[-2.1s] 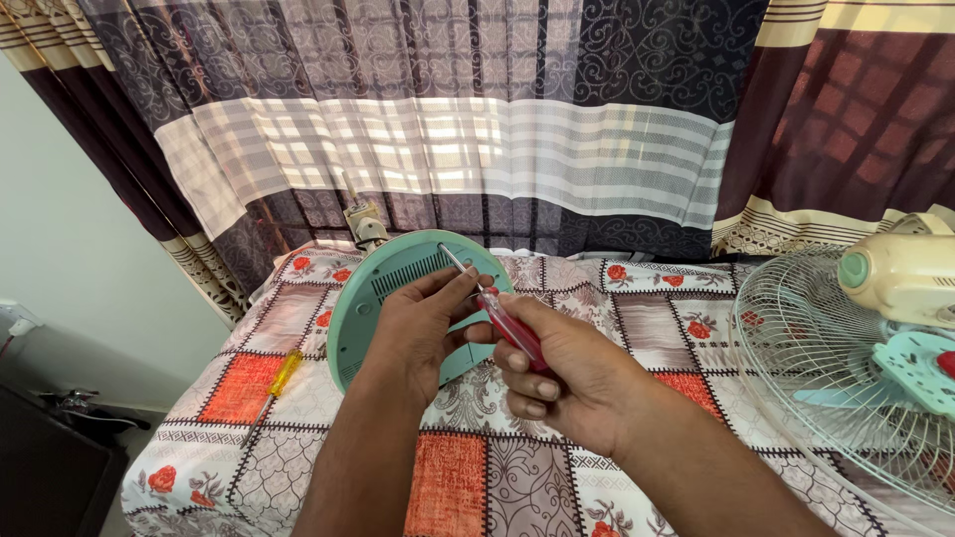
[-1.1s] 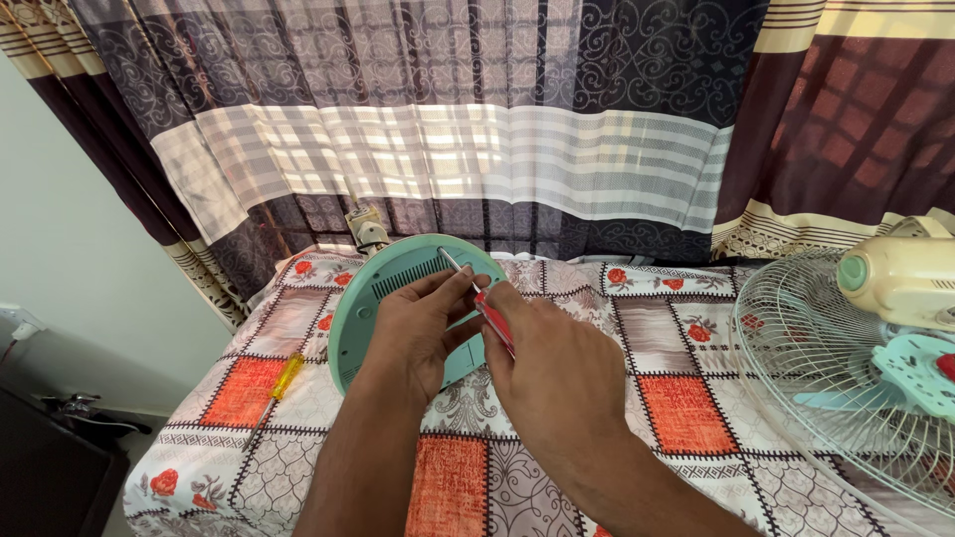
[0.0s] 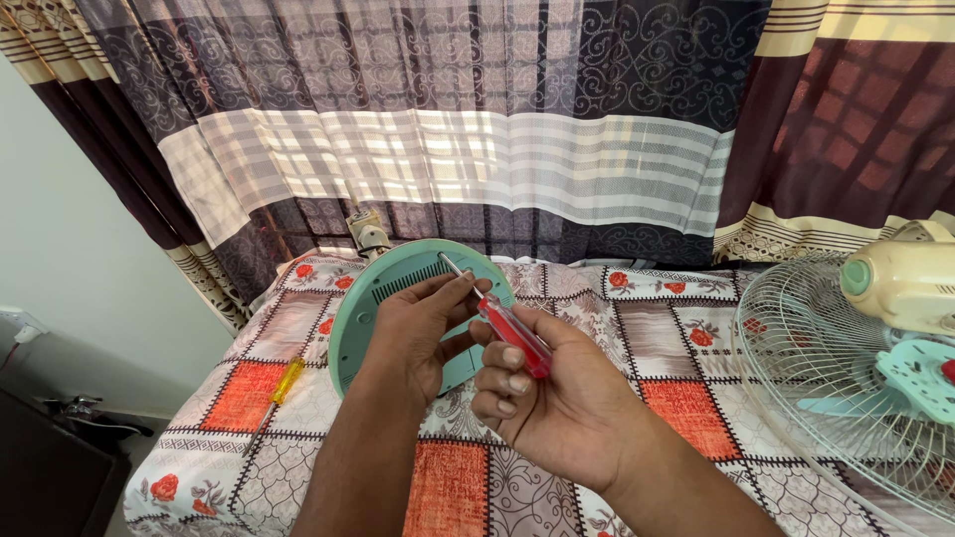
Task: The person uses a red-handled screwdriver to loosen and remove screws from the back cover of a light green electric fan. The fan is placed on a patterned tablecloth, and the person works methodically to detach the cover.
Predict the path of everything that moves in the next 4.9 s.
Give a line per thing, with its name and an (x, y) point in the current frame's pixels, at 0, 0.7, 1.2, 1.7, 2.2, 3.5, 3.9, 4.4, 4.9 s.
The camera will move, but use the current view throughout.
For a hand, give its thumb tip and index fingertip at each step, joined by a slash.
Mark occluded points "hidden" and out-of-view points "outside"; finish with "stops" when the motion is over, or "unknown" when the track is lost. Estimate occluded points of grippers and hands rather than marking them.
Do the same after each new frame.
right hand: (518, 312)/(483, 333) (487, 310)/(478, 345) (493, 355)/(480, 286) (522, 298)/(510, 313) (520, 318)/(459, 337) (494, 337)/(499, 282) (489, 344)/(490, 278) (547, 313)/(487, 351) (521, 314)/(469, 334)

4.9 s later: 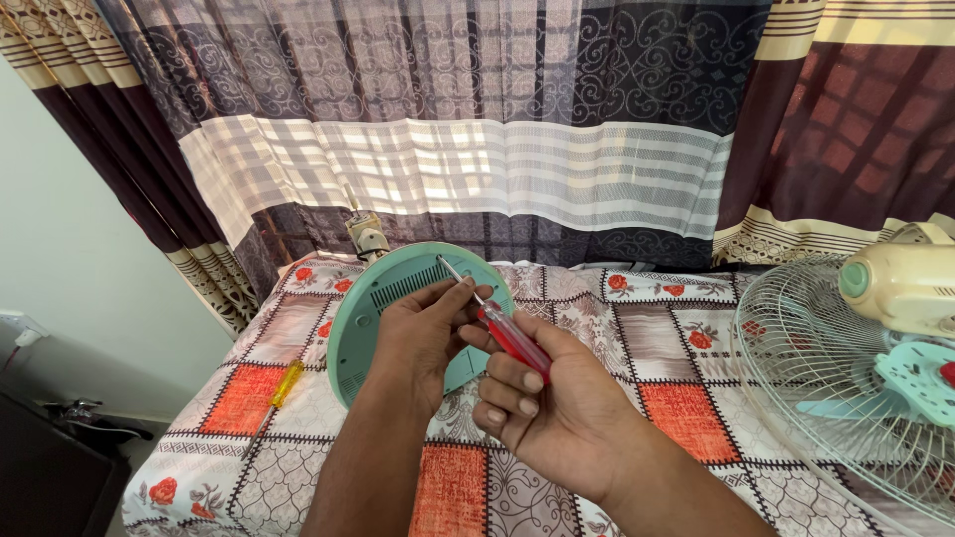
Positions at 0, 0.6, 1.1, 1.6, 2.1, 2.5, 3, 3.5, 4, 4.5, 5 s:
left hand: (464, 283)/(472, 285) (463, 284)/(469, 284) (459, 282)/(467, 283) (462, 281)/(464, 282) (465, 282)/(465, 281) (469, 281)/(475, 282) (468, 280)/(478, 284) (470, 290)/(476, 292) (475, 296)/(485, 299) stops
right hand: (519, 317)/(467, 338) (479, 338)/(505, 335) (488, 349)/(494, 314) (467, 360)/(508, 308) (524, 323)/(483, 349) (523, 321)/(485, 345) (507, 313)/(488, 350) (495, 333)/(514, 338) (501, 349)/(488, 295) (520, 299)/(514, 321) (523, 313)/(477, 339)

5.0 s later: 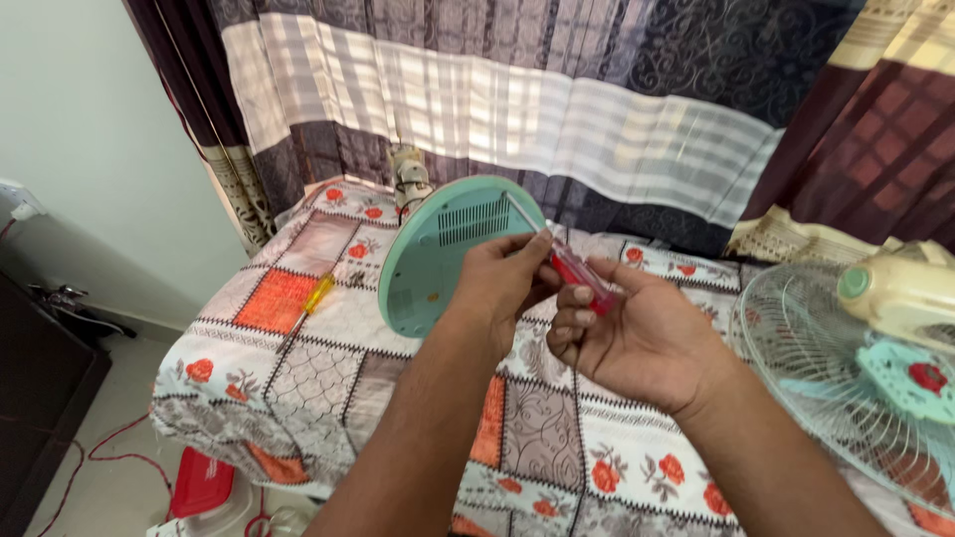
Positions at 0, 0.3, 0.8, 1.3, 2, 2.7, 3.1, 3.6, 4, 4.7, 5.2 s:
red-handled screwdriver: (555, 252) (554, 254) (555, 259) (560, 266) (558, 264) (563, 271) (569, 265) (562, 269) (562, 265) stops
left hand: (545, 235)/(553, 244) (540, 236)/(548, 247) (542, 241)/(545, 250) (553, 246)/(548, 251) (552, 248)/(548, 250) (560, 255)/(551, 254) (573, 256)/(564, 253) (558, 255)/(549, 254) (554, 253)/(541, 252) (555, 252)/(556, 255) (544, 247)/(541, 249)
right hand: (592, 261)/(548, 276) (580, 263)/(547, 280) (564, 265)/(550, 306) (562, 299)/(582, 267) (586, 270)/(593, 272) (590, 278)/(565, 303) (576, 294)/(570, 325) (576, 313)/(586, 260) (570, 296)/(607, 261) (597, 286)/(564, 301) (581, 284)/(564, 297)

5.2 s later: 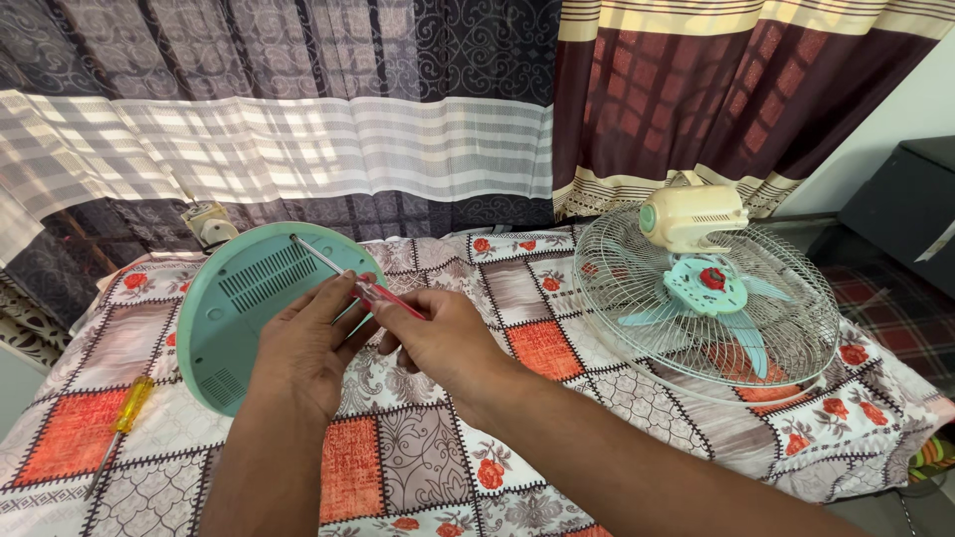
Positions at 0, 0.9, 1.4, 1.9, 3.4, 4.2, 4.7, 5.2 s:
right hand: (379, 304)/(374, 320) (363, 306)/(392, 308) (394, 290)/(359, 332) (362, 306)/(369, 341) (402, 290)/(361, 344) (367, 314)/(386, 319) (379, 339)/(376, 280) (356, 310)/(396, 305)

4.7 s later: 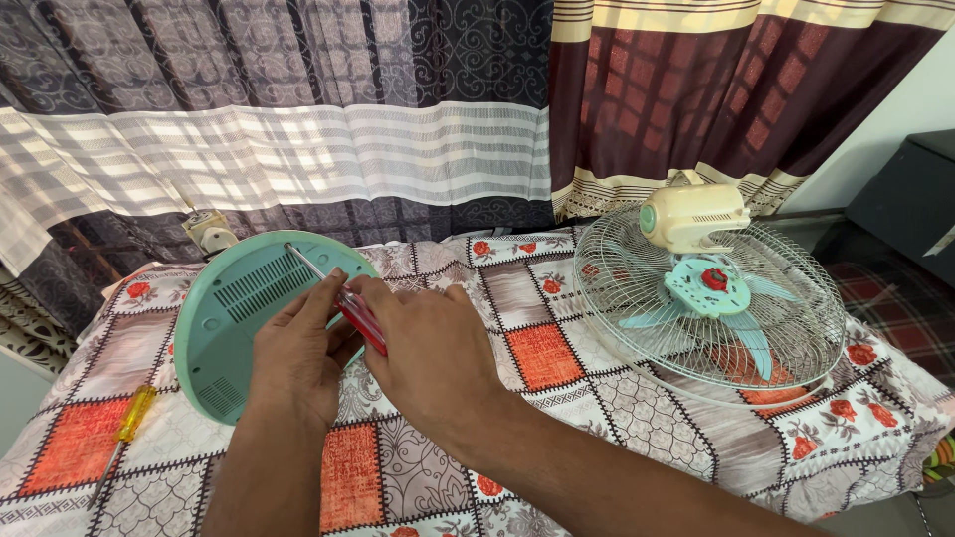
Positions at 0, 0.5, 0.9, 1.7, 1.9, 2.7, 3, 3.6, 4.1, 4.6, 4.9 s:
right hand: (368, 347)/(365, 288) (344, 318)/(387, 312) (414, 300)/(358, 363) (366, 301)/(372, 345) (364, 318)/(365, 320) (341, 347)/(357, 266) (399, 279)/(364, 353) (350, 305)/(362, 359) (368, 327)/(354, 283) (371, 336)/(347, 278) (353, 293)/(380, 329)

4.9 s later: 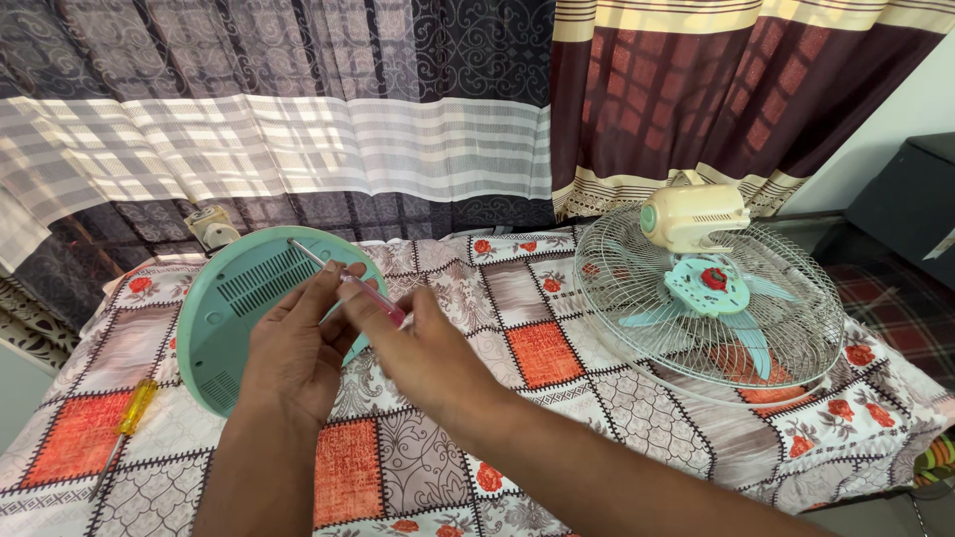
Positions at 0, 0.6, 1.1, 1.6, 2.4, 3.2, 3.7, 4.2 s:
right hand: (354, 288)/(380, 325) (386, 276)/(341, 337) (360, 291)/(337, 339) (359, 336)/(353, 274) (409, 273)/(360, 336) (363, 291)/(364, 335) (356, 326)/(383, 314) (326, 337)/(377, 296)

